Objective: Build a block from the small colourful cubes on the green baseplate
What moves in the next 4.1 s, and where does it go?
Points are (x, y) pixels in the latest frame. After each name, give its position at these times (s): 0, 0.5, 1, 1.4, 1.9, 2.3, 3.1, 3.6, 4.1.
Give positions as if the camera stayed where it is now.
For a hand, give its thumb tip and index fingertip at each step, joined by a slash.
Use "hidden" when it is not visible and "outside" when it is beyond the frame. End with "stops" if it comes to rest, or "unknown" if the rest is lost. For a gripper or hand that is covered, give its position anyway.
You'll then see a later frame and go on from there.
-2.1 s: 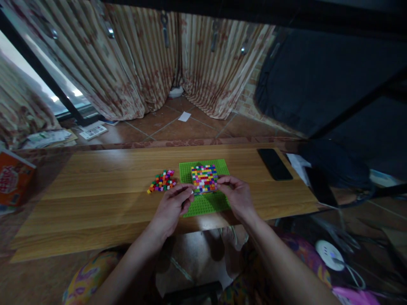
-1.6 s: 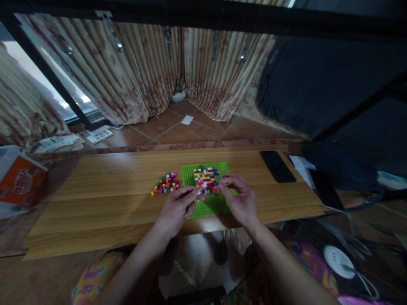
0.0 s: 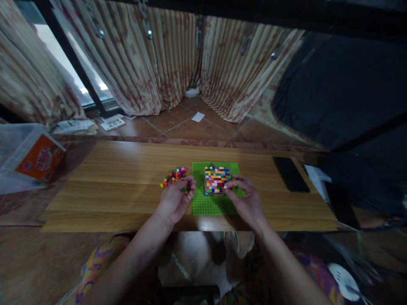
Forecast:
small bunch of colourful cubes: (188, 189) (188, 193) (188, 193) (191, 195) (197, 199) (195, 202) hidden hidden hidden
small red cube: hidden hidden hidden hidden hidden (199, 199) (208, 192) (219, 183) (220, 185)
left hand: (189, 182)/(192, 178) (192, 182)/(195, 178) (193, 181)/(195, 179) (198, 181)/(200, 182) (196, 179)/(208, 187) (196, 181)/(206, 188) (211, 192)/(207, 195) (204, 189)/(202, 192) (205, 190)/(203, 193)
right hand: (226, 189)/(225, 188) (226, 186)/(227, 187) (228, 186)/(228, 188) (229, 186)/(228, 188) (226, 188)/(223, 188) (205, 202)/(198, 193) (210, 194)/(209, 192) (219, 188)/(217, 186) (224, 188)/(222, 188)

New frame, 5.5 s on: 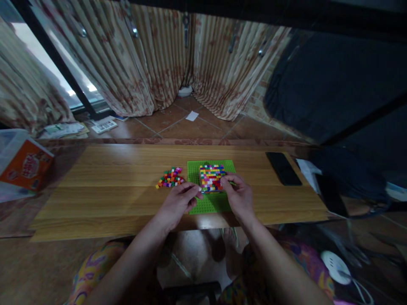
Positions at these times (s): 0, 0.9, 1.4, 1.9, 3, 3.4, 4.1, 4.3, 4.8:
small bunch of colourful cubes: hidden hidden (177, 189) hidden (187, 198) hidden hidden hidden hidden
small white cube: (200, 189) (206, 190) (216, 184) (214, 183) hidden hidden hidden hidden hidden
small yellow cube: hidden hidden (179, 189) hidden (195, 185) (204, 191) (211, 187) stops
left hand: (203, 188)/(201, 192) (207, 188)/(205, 194) (182, 180)/(183, 176) (189, 180)/(190, 178) (198, 185)/(199, 183) (207, 190)/(204, 194) (195, 184)/(194, 184) (203, 189)/(204, 189) (206, 187)/(211, 187)
right hand: (223, 180)/(221, 181) (209, 194)/(202, 189) (219, 185)/(216, 184) (216, 186)/(213, 185) (216, 190)/(210, 184) (209, 194)/(201, 187) (215, 189)/(211, 187) stops

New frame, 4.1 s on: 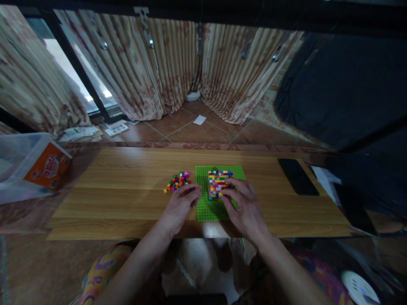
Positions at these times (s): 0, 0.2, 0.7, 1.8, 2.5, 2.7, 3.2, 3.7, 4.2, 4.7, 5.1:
small purple cube: hidden hidden hidden hidden (197, 200) (200, 200) (208, 197) (216, 191) (217, 190) (218, 192) hidden
left hand: (204, 190)/(202, 190) (212, 196)/(213, 195) (216, 194)/(220, 194) (219, 196)/(223, 194) (195, 182)/(206, 190) (193, 182)/(207, 190) (196, 185)/(205, 190) (192, 194)/(192, 185) (197, 188)/(197, 187) (197, 195)/(199, 188) (203, 189)/(204, 189)
right hand: (224, 196)/(220, 194) (223, 195)/(219, 193) (222, 193)/(219, 192) (225, 187)/(225, 187) (223, 188)/(224, 190) (214, 201)/(207, 196) (213, 197)/(207, 195) (219, 192)/(217, 193) (220, 194)/(217, 194) (220, 197)/(216, 194) (212, 201)/(208, 196)

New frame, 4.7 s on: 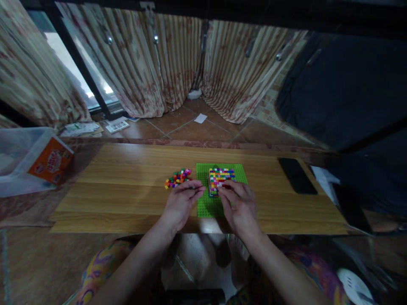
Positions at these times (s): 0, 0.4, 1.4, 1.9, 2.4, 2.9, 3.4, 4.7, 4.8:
small green cube: hidden hidden (207, 192) (220, 185) (216, 187) (216, 183) (218, 182) hidden hidden
left hand: (198, 190)/(200, 184) (205, 185)/(206, 184) (211, 190)/(206, 195) (206, 192)/(208, 188) (212, 198)/(217, 191) (213, 198)/(217, 191) (207, 188)/(209, 187) (199, 179)/(204, 182) (201, 181)/(205, 182)
right hand: (221, 193)/(217, 190) (214, 197)/(209, 192) (210, 195)/(205, 191) (222, 187)/(220, 185) (218, 188)/(217, 188) (219, 184)/(222, 180) (218, 184)/(220, 182) (214, 189)/(212, 187) (215, 189)/(213, 187)

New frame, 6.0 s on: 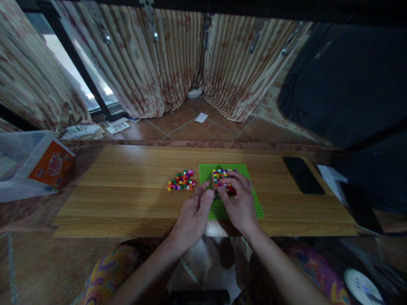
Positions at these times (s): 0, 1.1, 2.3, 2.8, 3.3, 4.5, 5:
pile of small colourful cubes: (183, 181) (180, 182) (182, 194) (181, 192) (181, 193) (180, 188) (180, 192)
right hand: (220, 186)/(220, 181) (193, 190)/(189, 170) (186, 206)/(185, 193) (188, 201)/(182, 190) (188, 201)/(180, 189) (188, 195)/(181, 188) (183, 196)/(177, 188)

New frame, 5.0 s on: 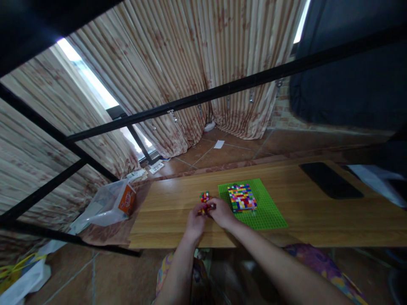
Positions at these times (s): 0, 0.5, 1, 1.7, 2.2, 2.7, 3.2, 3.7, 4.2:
pile of small colourful cubes: (205, 208) (199, 208) (198, 209) (198, 207) (196, 206) (195, 210) (198, 210) (206, 208) (208, 208)
small magenta cube: hidden hidden hidden hidden hidden (201, 202) (253, 189) (256, 203) (253, 203)
left hand: (207, 217)/(212, 204) (203, 217)/(203, 203) (200, 217)/(199, 202) (201, 219)/(198, 202) (192, 199)/(197, 198) (191, 199)/(195, 201) (199, 203)/(200, 200) (210, 201)/(210, 199) (213, 202)/(211, 200)
right hand: (209, 213)/(204, 206) (199, 214)/(194, 205) (197, 212)/(188, 203) (205, 203)/(197, 196) (200, 197)/(199, 202) (203, 202)/(203, 199) (251, 191)/(249, 187) (258, 204)/(257, 204) (255, 203)/(253, 205)

